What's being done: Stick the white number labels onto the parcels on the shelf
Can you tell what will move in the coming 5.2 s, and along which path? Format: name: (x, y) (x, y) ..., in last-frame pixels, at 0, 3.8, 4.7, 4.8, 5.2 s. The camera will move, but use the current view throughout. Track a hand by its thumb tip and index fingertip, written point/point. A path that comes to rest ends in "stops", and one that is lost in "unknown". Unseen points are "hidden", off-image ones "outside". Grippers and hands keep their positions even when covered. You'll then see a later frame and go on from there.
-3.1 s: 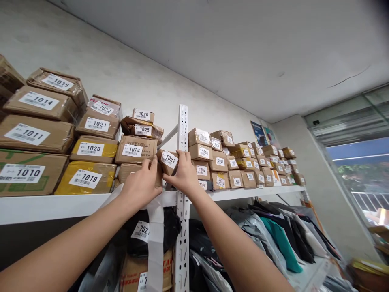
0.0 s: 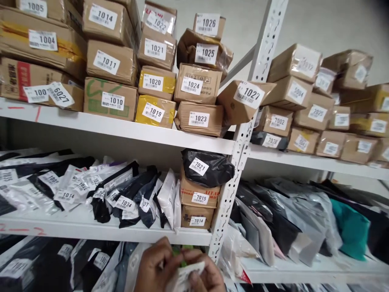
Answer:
strip of white number labels: (185, 278) (162, 233) (161, 236) (161, 236) (168, 232)
white label 1041: hidden (170, 217) (170, 205) (170, 205) (171, 208)
white plastic mailer bag: (167, 199) (172, 189) (166, 184) (166, 183) (169, 187)
left hand: (173, 247)/(165, 268) (161, 201)/(160, 207) (172, 204)/(166, 203) (171, 203)/(166, 204) (171, 204)/(169, 202)

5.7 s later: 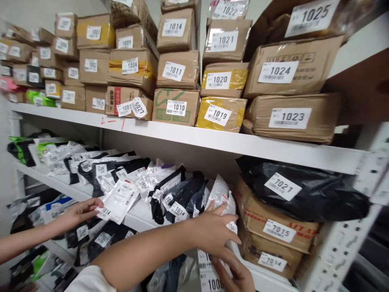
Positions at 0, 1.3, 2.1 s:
strip of white number labels: (210, 274) outside hidden
white label 1041: (232, 227) (228, 212) (228, 212)
left hand: (239, 265)/(242, 245) outside outside
right hand: (212, 259)/(212, 253) outside unknown

